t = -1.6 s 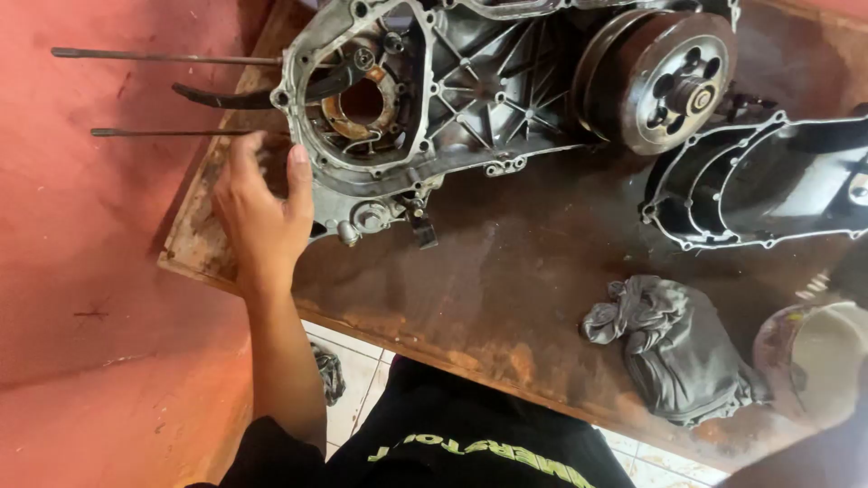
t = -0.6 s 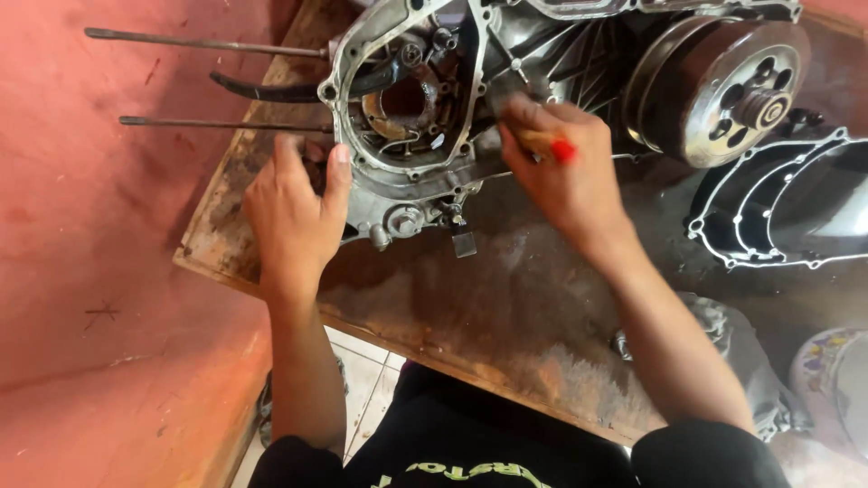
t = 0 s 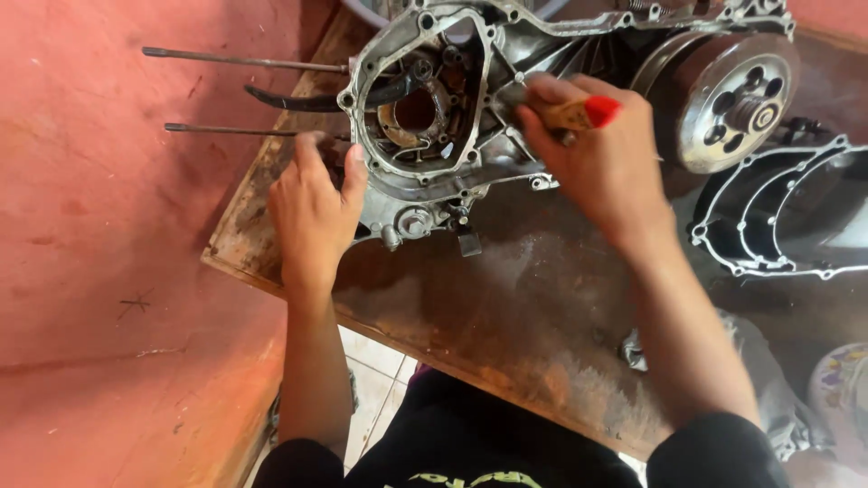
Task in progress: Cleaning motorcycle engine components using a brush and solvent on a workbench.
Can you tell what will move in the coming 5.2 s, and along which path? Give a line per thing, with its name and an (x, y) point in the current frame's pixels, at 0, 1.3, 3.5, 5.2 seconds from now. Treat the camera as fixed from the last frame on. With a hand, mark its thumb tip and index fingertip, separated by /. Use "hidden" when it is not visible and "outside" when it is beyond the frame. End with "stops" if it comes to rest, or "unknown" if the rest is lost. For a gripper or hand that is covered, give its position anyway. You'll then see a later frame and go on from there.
metal engine crankcase with clutch pulley: (529, 95) (552, 108) (560, 60) (550, 99)
wooden paintbrush with red tip: (556, 114) (468, 106) (535, 245) (535, 245)
left hand: (360, 148)/(322, 138) (412, 232)/(340, 167) (306, 153)/(305, 104) (402, 150)/(330, 135)
right hand: (523, 113)/(527, 87) (450, 97)/(453, 81) outside (810, 34)/outside

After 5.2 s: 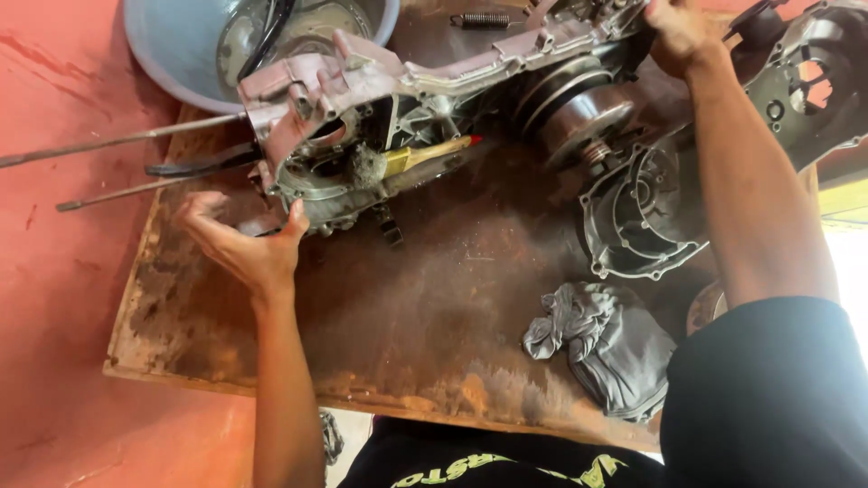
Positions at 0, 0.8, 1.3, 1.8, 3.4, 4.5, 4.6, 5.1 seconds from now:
metal engine crankcase with clutch pulley: (427, 115) (438, 131) (431, 153) (443, 143) (419, 152) (436, 147) (438, 150) (443, 150)
left hand: (298, 195)/(218, 197) (307, 226)/(246, 220) (301, 223)/(260, 247) (310, 224)/(274, 247) (272, 192)/(242, 213) (291, 179)/(261, 209) (290, 179)/(262, 205) (274, 186)/(243, 213)
right hand: (627, 17)/outside (633, 75)/(650, 43) (622, 26)/(628, 4) (622, 10)/(629, 6) unknown

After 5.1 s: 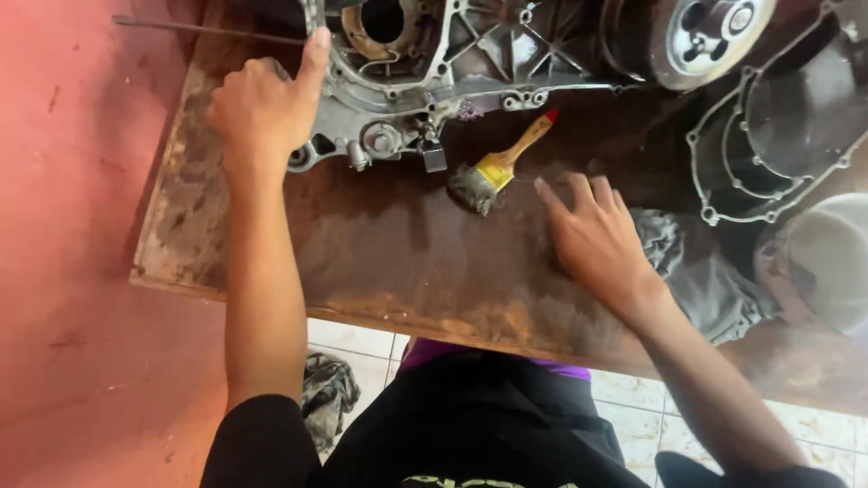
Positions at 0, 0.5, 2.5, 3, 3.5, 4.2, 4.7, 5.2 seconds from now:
metal engine crankcase with clutch pulley: (488, 54) (491, 55) (491, 55) (498, 54) (475, 48) (482, 24) (470, 17) (518, 50)
wooden paintbrush with red tip: (502, 163) (499, 173) hidden (719, 20) (498, 81) (482, 82) (475, 64) (425, 0)
left hand: (319, 46)/(272, 90) (366, 108)/(266, 27) (343, 127)/(302, 95) (325, 29)/outside (310, 40)/(302, 19) (318, 28)/outside (322, 31)/outside (303, 43)/(301, 7)
right hand: (554, 220)/(542, 183) (525, 169)/(503, 154) outside (644, 148)/(640, 118) (475, 84)/(458, 65) (462, 77)/(447, 62) (439, 76)/(419, 51) (365, 12)/outside

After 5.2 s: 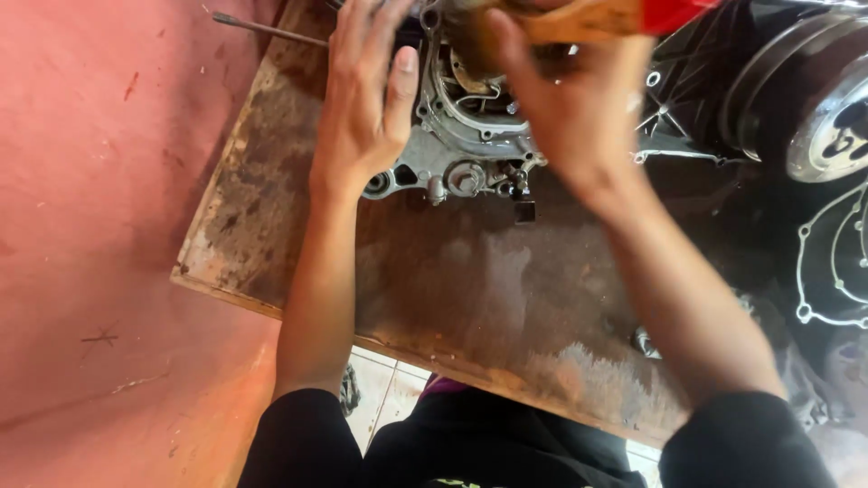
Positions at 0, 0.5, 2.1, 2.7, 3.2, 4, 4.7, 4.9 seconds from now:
metal engine crankcase with clutch pulley: (644, 88) (625, 82) (668, 57) (667, 46) (612, 58) (655, 38) (622, 45) (621, 43)
wooden paintbrush with red tip: (570, 24) (550, 13) (581, 33) (572, 3) (498, 76) (546, 35) (531, 29) (540, 75)
left hand: (415, 55)/(418, 7) (407, 50)/(406, 6) (402, 47)/(395, 42) outside outside outside outside outside
right hand: (502, 33)/(515, 17) outside (502, 26)/(522, 15) outside (474, 39)/(498, 32) outside outside (497, 70)/(506, 54)

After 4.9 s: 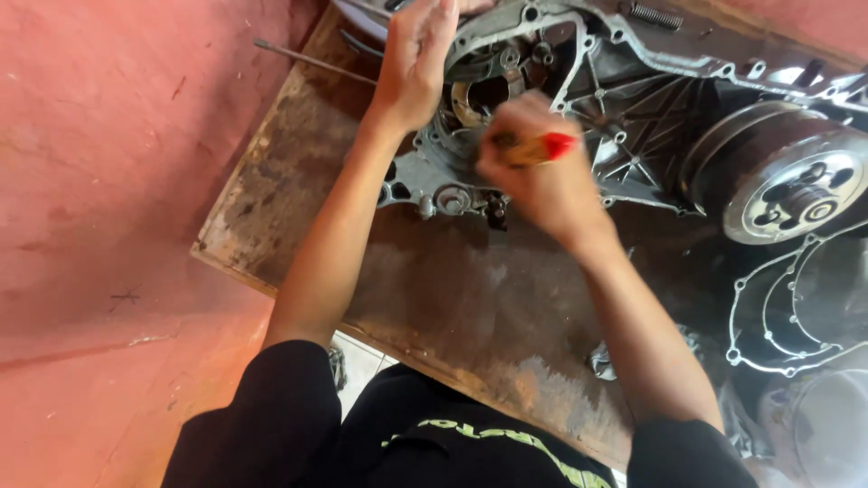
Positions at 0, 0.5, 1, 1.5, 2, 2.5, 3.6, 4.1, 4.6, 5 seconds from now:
metal engine crankcase with clutch pulley: (597, 122) (595, 126) (597, 115) (619, 114) (646, 124) (603, 106) (636, 133) (615, 124) (616, 131) (622, 120)
wooden paintbrush with red tip: (519, 149) (504, 118) (508, 132) (538, 112) (561, 103) (562, 166) outside (818, 387) (695, 276) (571, 166)
left hand: (446, 2)/(480, 10) (447, 3)/(478, 6) (452, 8)/(452, 31) (450, 12)/(482, 6) (462, 11)/(451, 34) (464, 20)/(453, 33) (486, 126)/(446, 58) (446, 122)/(436, 62) (461, 123)/(448, 57) (457, 115)/(439, 59)
right hand: (487, 140)/(494, 131) (467, 113)/(471, 101) (491, 127)/(483, 112) (506, 109)/(504, 97) (525, 92)/(526, 78) (544, 172)/(537, 155) outside unknown

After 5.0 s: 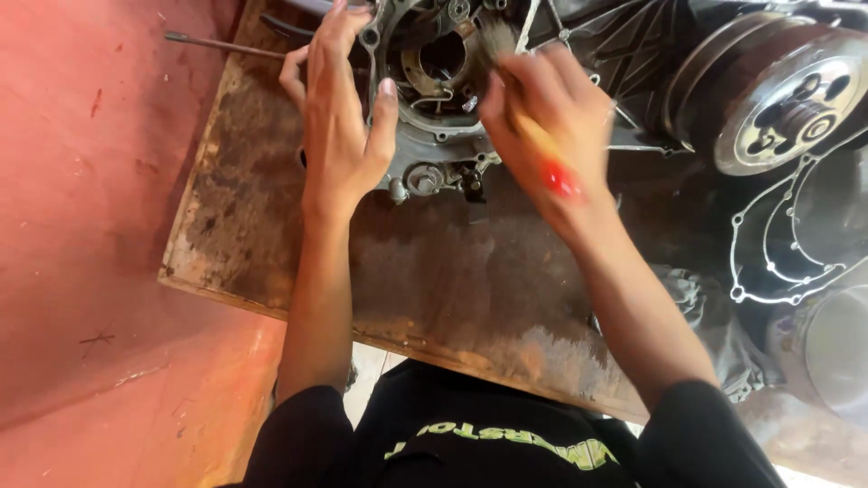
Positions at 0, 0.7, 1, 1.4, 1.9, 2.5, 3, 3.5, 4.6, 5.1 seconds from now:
metal engine crankcase with clutch pulley: (576, 61) (572, 71) (567, 76) (576, 71) (556, 79) (562, 83) (569, 86) (568, 84) (582, 71) (582, 73)
wooden paintbrush with red tip: (529, 122) (469, 82) (468, 104) (476, 78) (499, 158) (537, 212) (629, 214) (586, 237) (626, 205) (575, 205)
left hand: (396, 85)/(363, 23) (376, 69)/(361, 24) (372, 66)/(360, 23) (373, 69)/(363, 27) (376, 77)/(371, 31) (378, 87)/(351, 33) (375, 95)/(370, 34) (380, 87)/(362, 21) (392, 87)/(365, 17) (402, 91)/(368, 12)
right hand: (492, 76)/(503, 66) (454, 93)/(451, 78) (437, 117)/(437, 92) (465, 95)/(458, 76) (438, 155)/(425, 127) (488, 201)/(475, 175) (582, 175)/(590, 167) (540, 191)/(544, 183) (611, 154)/(626, 147) (579, 163)/(596, 147)

